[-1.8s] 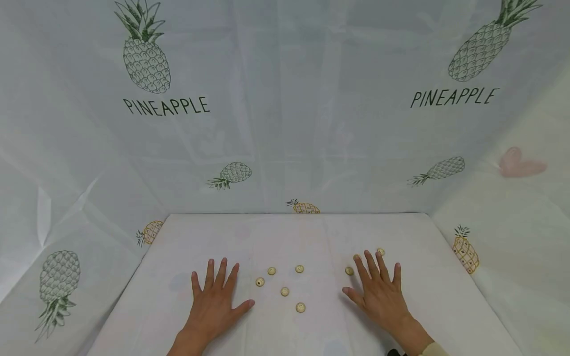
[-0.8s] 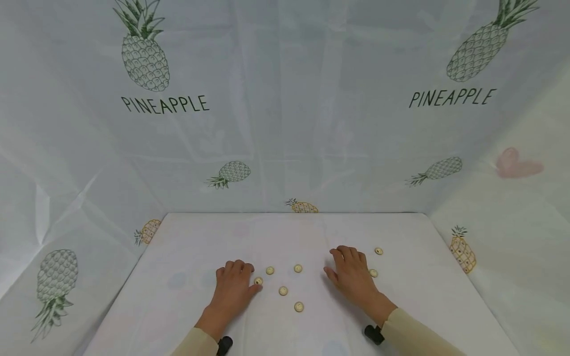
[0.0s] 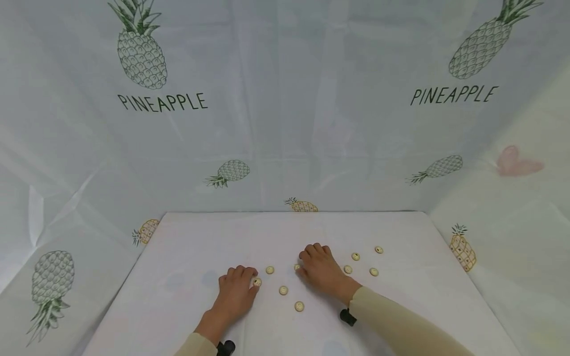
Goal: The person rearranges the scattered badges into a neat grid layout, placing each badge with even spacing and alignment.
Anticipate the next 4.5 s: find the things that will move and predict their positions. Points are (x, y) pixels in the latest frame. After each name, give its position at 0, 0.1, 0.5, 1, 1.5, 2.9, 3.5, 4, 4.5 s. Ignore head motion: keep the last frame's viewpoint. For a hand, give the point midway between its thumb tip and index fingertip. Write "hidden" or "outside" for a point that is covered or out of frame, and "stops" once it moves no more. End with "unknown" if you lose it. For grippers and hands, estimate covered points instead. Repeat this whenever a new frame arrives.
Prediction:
round gold badge: (297, 267) (297, 267) (297, 266) (298, 266) (300, 265) (322, 240) stops
right hand: (301, 269) (300, 270) (300, 272) (302, 270) (303, 271) (327, 243) stops

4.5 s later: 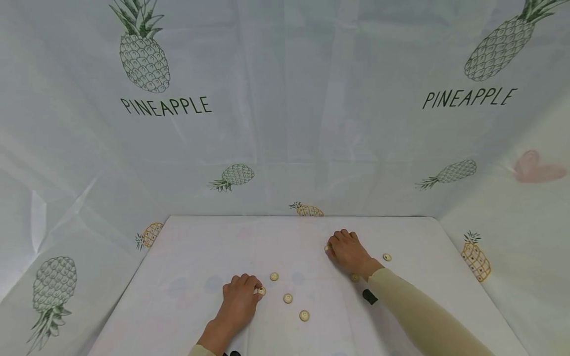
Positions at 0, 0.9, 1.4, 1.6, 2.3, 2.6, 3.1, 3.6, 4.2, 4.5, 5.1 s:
round gold badge: (274, 276) (274, 276) (274, 276) (274, 276) (273, 276) (276, 275) (299, 272) stops
right hand: (332, 251) (318, 246) (299, 264) (289, 270) (276, 280) (280, 279) (299, 277) (301, 278) (306, 276) stops

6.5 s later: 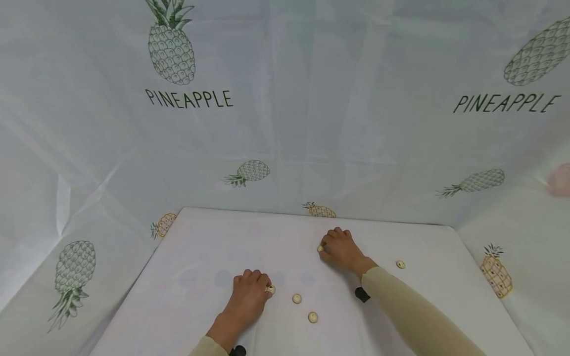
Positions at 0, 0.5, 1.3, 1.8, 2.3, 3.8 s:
right hand: (324, 253) (326, 253) (331, 250) (367, 244) (388, 262) (381, 275)

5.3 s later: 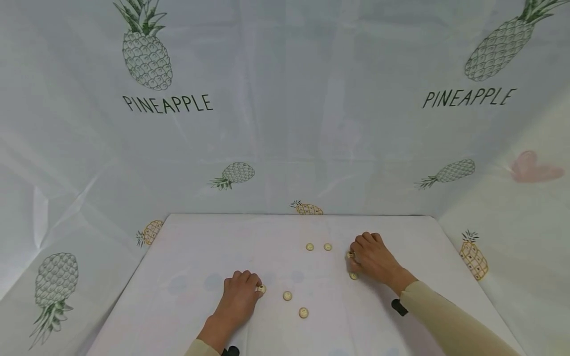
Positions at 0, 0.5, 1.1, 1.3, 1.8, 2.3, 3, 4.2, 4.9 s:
round gold badge with dark spot: (351, 255) (338, 252) (324, 247) (317, 246) (297, 245) (290, 245) stops
right hand: (357, 259) (342, 254) (328, 250) (320, 249) (302, 247) (295, 249) (293, 250) (327, 248) (361, 266)

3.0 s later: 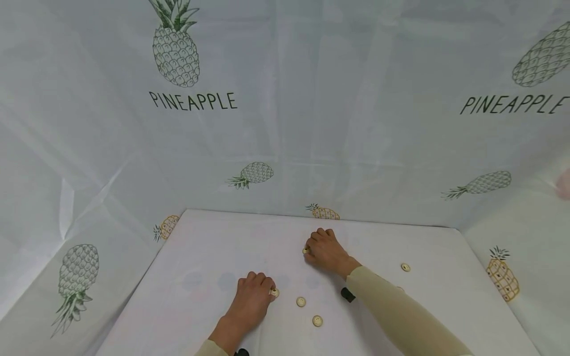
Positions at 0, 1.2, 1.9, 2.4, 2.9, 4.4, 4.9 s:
round gold badge: (372, 286) (372, 286) (372, 286) (371, 284) (369, 285) (368, 281) (355, 272)
right hand: (309, 255) (345, 255) (380, 276) (378, 290) (374, 291) (373, 285) (362, 276)

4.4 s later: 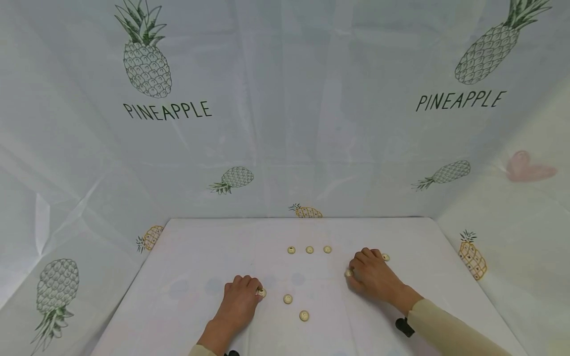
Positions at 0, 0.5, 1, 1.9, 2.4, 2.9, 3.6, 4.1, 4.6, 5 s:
round gold badge: (349, 273) (337, 265) (331, 264) stops
right hand: (355, 277) (343, 269) (337, 266) (336, 269) (335, 268) (335, 268) (367, 254) (387, 271) (387, 285) (384, 283)

